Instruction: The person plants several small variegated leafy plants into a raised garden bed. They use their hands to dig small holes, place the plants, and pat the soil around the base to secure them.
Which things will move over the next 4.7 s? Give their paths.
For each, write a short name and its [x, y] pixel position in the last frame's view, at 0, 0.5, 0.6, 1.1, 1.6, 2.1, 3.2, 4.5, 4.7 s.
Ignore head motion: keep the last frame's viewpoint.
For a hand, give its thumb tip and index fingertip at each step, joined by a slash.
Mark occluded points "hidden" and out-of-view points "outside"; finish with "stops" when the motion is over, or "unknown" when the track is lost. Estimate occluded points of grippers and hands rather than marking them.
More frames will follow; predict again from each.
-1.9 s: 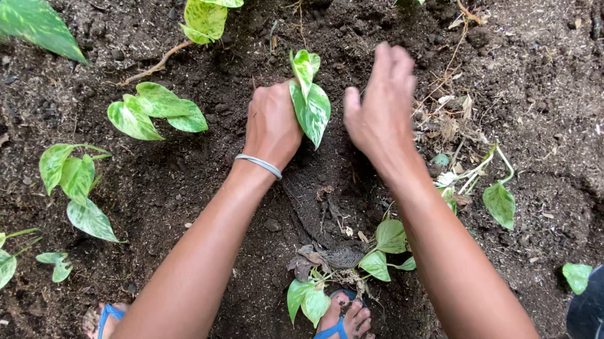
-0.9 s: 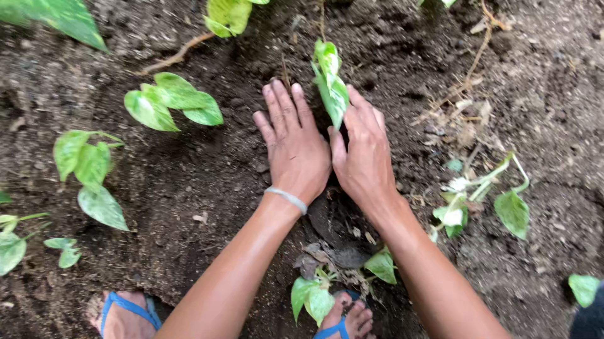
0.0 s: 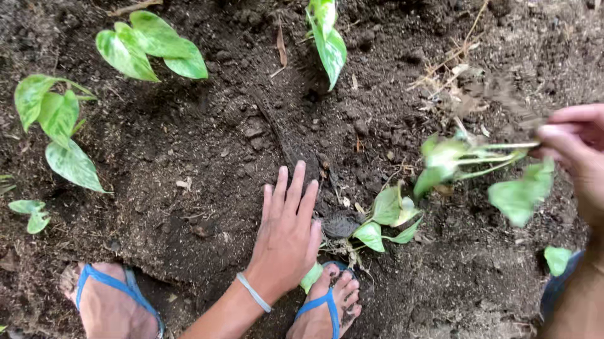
long-stemmed pothos cutting: [483, 169] [200, 148] [181, 160] [134, 156] [147, 166] [169, 159] [201, 148] [179, 148] [176, 148]
left hand: [316, 225]/[310, 184] [260, 191]/[249, 172] [227, 184]/[219, 168] [194, 178]/[177, 162] [198, 180]/[191, 160] [197, 175]/[184, 155] [228, 156]/[215, 145] [195, 165]/[195, 161] [192, 166]/[193, 161]
right hand: [543, 132]/[549, 126] [262, 187]/[266, 179] [242, 189]/[242, 182] [226, 175]/[238, 126] [214, 184]/[222, 130] [213, 217]/[230, 177] [243, 203]/[243, 168] [218, 281]/[220, 258] [225, 211]/[235, 188]

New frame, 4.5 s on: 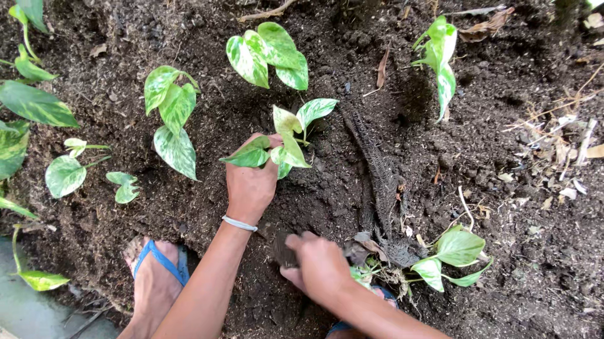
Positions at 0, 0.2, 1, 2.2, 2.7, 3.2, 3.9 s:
long-stemmed pothos cutting: [283, 137] [282, 137] [273, 120] [271, 133] stops
left hand: [279, 153]/[279, 149] [276, 153]/[278, 149] [284, 151]/[266, 130] [321, 180]/[271, 141] [306, 210]/[253, 147] [307, 216]/[252, 152] [299, 236]/[254, 193]
right hand: [282, 267]/[284, 245] [306, 203]/[316, 182] [312, 187]/[322, 143] [566, 182]/outside unknown

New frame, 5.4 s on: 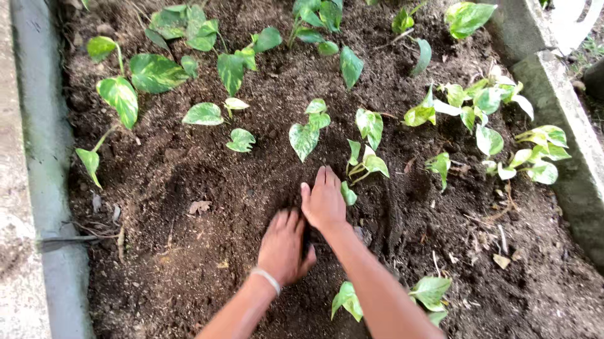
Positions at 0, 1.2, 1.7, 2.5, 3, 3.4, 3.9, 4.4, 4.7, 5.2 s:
rooted pothos cutting with broad pale leaves: [429, 297] [429, 297] [429, 297] [429, 297] [429, 297] [429, 297] [352, 329] [340, 308] [324, 253] [247, 163]
left hand: [309, 248]/[295, 215] [320, 302]/[305, 259] [297, 207]/[290, 173] [249, 236]/[241, 212] [232, 276]/[224, 245] [271, 274]/[265, 243] [324, 314]/[330, 282] [323, 289]/[329, 280] [309, 253]/[313, 234] [272, 182]/[269, 173]
right hand: [303, 182]/[324, 164] [291, 192]/[315, 171] [300, 209]/[308, 199] [256, 215]/[270, 212] [263, 274]/[273, 248] [374, 296]/[390, 279] [368, 284]/[372, 301] [348, 276]/[343, 240] [330, 259]/[330, 244] [309, 176]/[318, 156]

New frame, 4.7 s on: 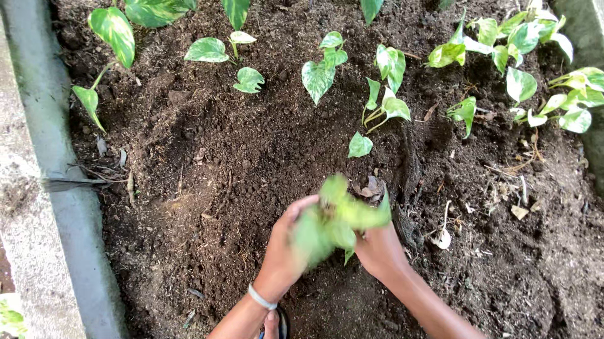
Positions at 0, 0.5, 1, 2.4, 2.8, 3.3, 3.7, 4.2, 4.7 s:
rooted pothos cutting with broad pale leaves: [338, 221] [250, 120] [315, 93] [322, 117] stops
left hand: [319, 222]/[323, 202] [277, 145]/[273, 135] [318, 123]/[316, 119] [290, 190]/[266, 164] [313, 210]/[315, 196] [304, 136]/[292, 111] [310, 156]/[295, 125] [293, 192]/[289, 176] [296, 146]/[286, 110]
right hand: [340, 228]/[340, 212] [317, 139]/[327, 117] [298, 162]/[311, 147] [311, 207]/[326, 185] [332, 205]/[320, 201] [348, 131]/[345, 119] [323, 166]/[342, 144] [300, 194]/[306, 184] [302, 180]/[311, 157]

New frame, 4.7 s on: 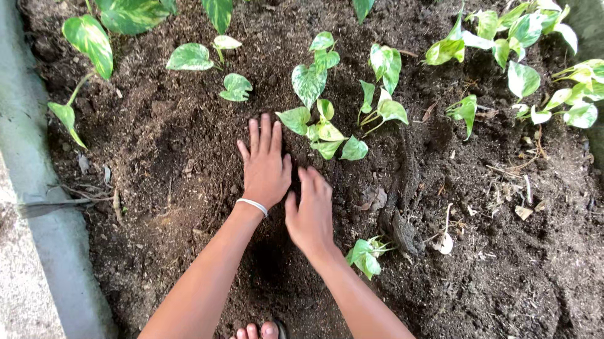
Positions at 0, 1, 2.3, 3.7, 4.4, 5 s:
small light-green pothos cutting: [365, 256] [415, 199] [81, 186] [232, 152] [234, 152] [243, 151]
left hand: [286, 157]/[273, 120] [272, 248]/[260, 222] [186, 175]/[178, 160] [240, 159]/[238, 149] [236, 159]/[234, 146] [240, 161]/[240, 148]
right hand: [292, 195]/[301, 170] [410, 227]/[400, 231] [230, 195]/[238, 169] [247, 222]/[254, 192] [246, 206]/[247, 191] [249, 267]/[256, 253]

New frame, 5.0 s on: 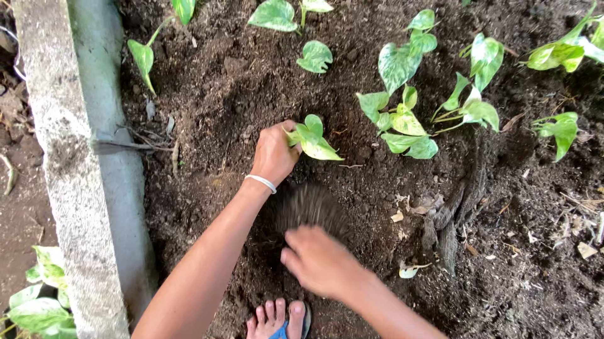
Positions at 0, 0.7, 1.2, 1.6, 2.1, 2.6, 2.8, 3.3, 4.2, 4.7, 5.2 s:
small light-green pothos cutting: [312, 138] [309, 140] [309, 140] [337, 137] [334, 175] [320, 131] [324, 142] [307, 126] [320, 137] stops
left hand: [296, 146]/[299, 133] [299, 230]/[271, 198] [318, 213]/[311, 189] [322, 138]/[322, 121] [311, 168]/[304, 156] [283, 123]/[284, 116] [283, 149]/[273, 116] [305, 136]/[291, 116] [282, 175]/[268, 151] [289, 184]/[271, 156] [318, 231]/[311, 200]
right hand: [288, 256]/[294, 243] [326, 231]/[353, 212] [376, 222]/[353, 210] [385, 216]/[359, 202] [334, 118]/[341, 108] [363, 120]/[357, 106] [364, 179]/[364, 168] [340, 181]/[351, 160] [331, 192]/[343, 174] [327, 192]/[353, 165] [343, 204]/[332, 194]

